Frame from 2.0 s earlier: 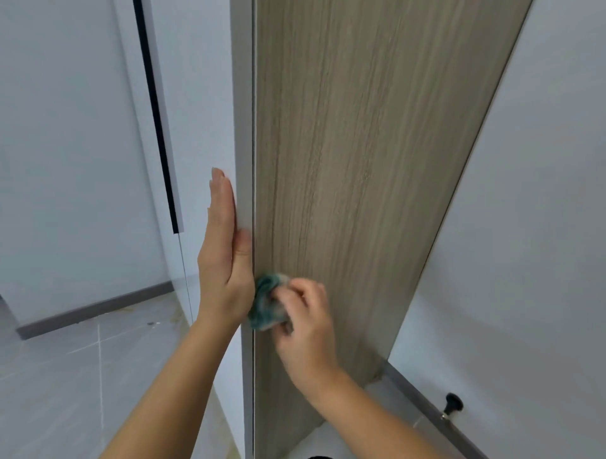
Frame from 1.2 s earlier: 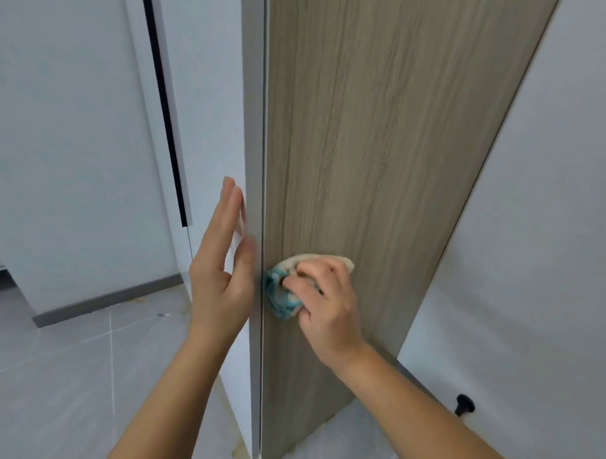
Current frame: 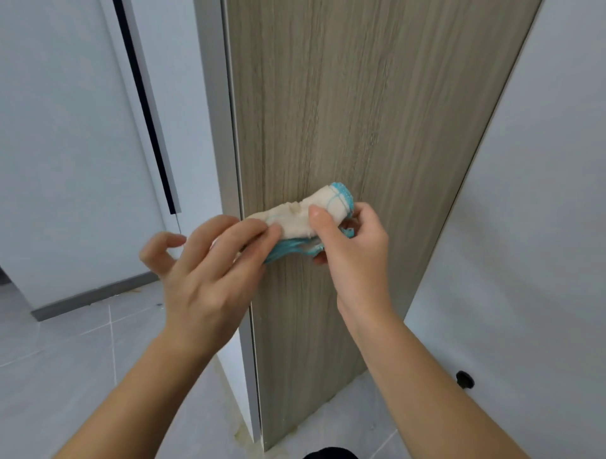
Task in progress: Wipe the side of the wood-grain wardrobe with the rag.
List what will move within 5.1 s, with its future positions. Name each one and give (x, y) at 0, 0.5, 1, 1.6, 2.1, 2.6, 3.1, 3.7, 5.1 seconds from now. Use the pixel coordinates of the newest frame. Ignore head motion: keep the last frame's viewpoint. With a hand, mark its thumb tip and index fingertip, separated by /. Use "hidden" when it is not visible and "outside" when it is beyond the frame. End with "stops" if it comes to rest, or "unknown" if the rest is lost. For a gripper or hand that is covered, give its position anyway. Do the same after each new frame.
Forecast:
cream rag with teal trim: (301, 222) (302, 306) (300, 323) (302, 338) (291, 407) (285, 431) (284, 436) (284, 402) (331, 292)
left hand: (257, 230)/(269, 222) (266, 321)/(284, 309) (281, 350)/(295, 368) (290, 347)/(299, 354) (282, 416)/(284, 417) (278, 437)/(282, 443) (277, 445)/(281, 445) (269, 411)/(276, 413) (321, 302)/(332, 299)
right hand: (313, 210)/(323, 215) (312, 299)/(321, 301) (312, 310)/(322, 314) (313, 326)/(320, 325) (295, 401)/(302, 395) (289, 425)/(300, 421) (287, 431)/(296, 430) (297, 394)/(300, 389) (343, 282)/(349, 277)

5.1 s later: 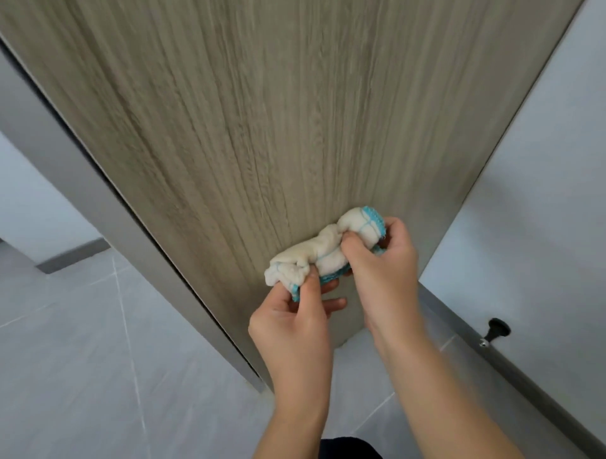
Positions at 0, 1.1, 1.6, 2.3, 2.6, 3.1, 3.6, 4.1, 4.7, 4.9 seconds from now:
cream rag with teal trim: (325, 252) (330, 355) (331, 346) (350, 194) (355, 145) (365, 131) (381, 49) (377, 211) (371, 304) (368, 317)
left hand: (310, 268)/(325, 264) (327, 362)/(325, 361) (323, 354)/(323, 358) (321, 211)/(338, 215) (334, 209)/(336, 182) (313, 171)/(314, 160) (330, 77)/(330, 85) (359, 239)/(362, 239) (358, 335)/(369, 321) (363, 331)/(370, 312)
right hand: (345, 235)/(353, 227) (342, 347)/(348, 343) (343, 339)/(346, 333) (378, 161)/(392, 159) (395, 128)/(393, 110) (373, 134)/(416, 78) (399, 47)/(425, 2) (390, 212)/(403, 195) (378, 302)/(383, 292) (378, 314)/(381, 310)

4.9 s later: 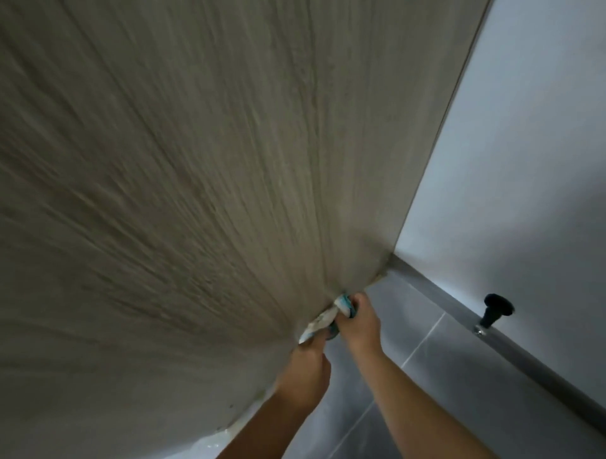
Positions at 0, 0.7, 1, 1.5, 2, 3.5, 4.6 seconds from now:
cream rag with teal trim: (327, 318) (324, 306) (326, 242) hidden (384, 104) (376, 229) (429, 136)
left hand: (318, 341)/(328, 312) (314, 378)/(321, 334) (304, 295)/(307, 264) unknown
right hand: (340, 311)/(343, 307) (334, 294)/(341, 286) (339, 229)/(357, 215) unknown

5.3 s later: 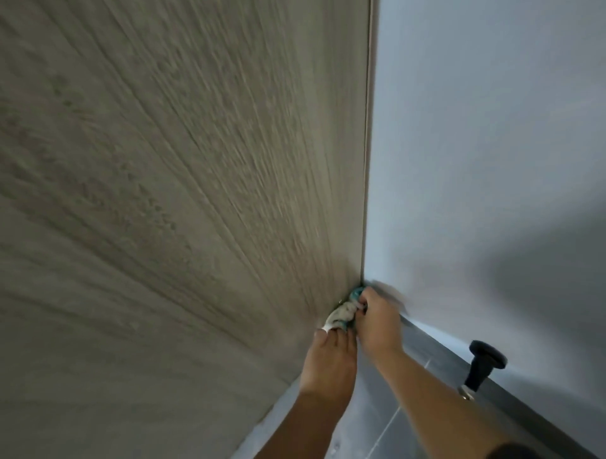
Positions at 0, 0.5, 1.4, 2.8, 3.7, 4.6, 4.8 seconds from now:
cream rag with teal trim: (344, 311) (329, 260) hidden hidden outside outside outside
left hand: (350, 349)/(354, 313) (312, 342)/(317, 286) unknown
right hand: (365, 308)/(361, 312) (347, 247)/(347, 236) unknown

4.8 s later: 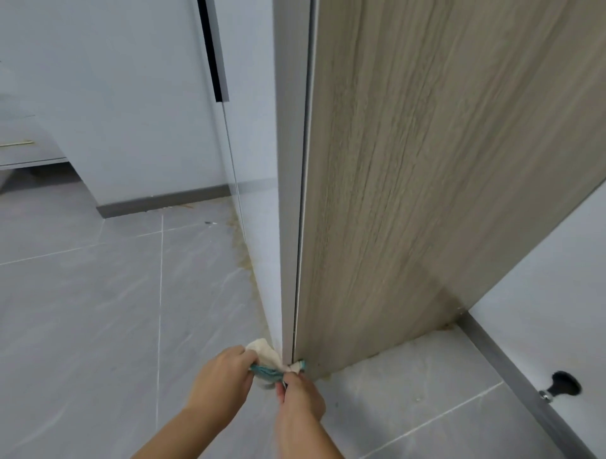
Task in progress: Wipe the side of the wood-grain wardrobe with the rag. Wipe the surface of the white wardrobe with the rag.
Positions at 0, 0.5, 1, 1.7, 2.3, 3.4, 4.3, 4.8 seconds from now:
cream rag with teal trim: (272, 364) (259, 238) hidden hidden hidden hidden hidden hidden
left hand: (244, 404)/(250, 385) (216, 240)/(229, 207) unknown
right hand: (279, 377)/(287, 371) (293, 253)/(303, 246) unknown

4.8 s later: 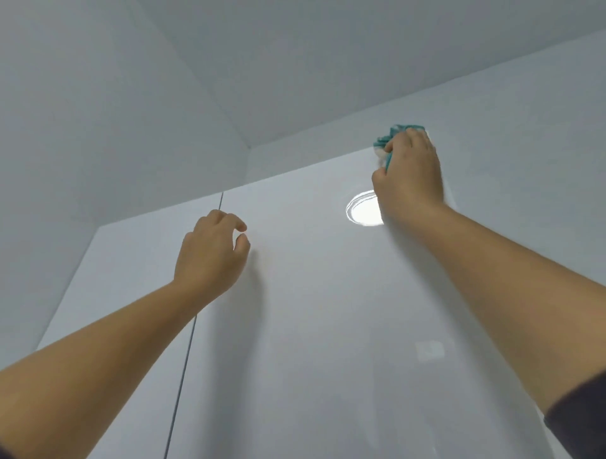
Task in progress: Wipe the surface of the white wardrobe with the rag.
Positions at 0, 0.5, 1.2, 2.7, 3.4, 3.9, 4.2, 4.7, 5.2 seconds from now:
cream rag with teal trim: (393, 142) (286, 179) (203, 236) (203, 368) (147, 396) outside (113, 378) (87, 403) (105, 451)
left hand: (238, 234)/(243, 228) (193, 263)/(196, 240) (181, 306)/(191, 279) (173, 333)/(176, 296) outside/(119, 436) outside/(74, 428) outside/(73, 418) outside/(47, 434) outside/(59, 432)
right hand: (390, 166)/(393, 148) (296, 191)/(291, 148) (221, 247)/(209, 227) (214, 352)/(208, 350) (168, 391)/(147, 378) outside (121, 372)/(124, 358) (98, 390)/(96, 384) (116, 428)/(112, 425)

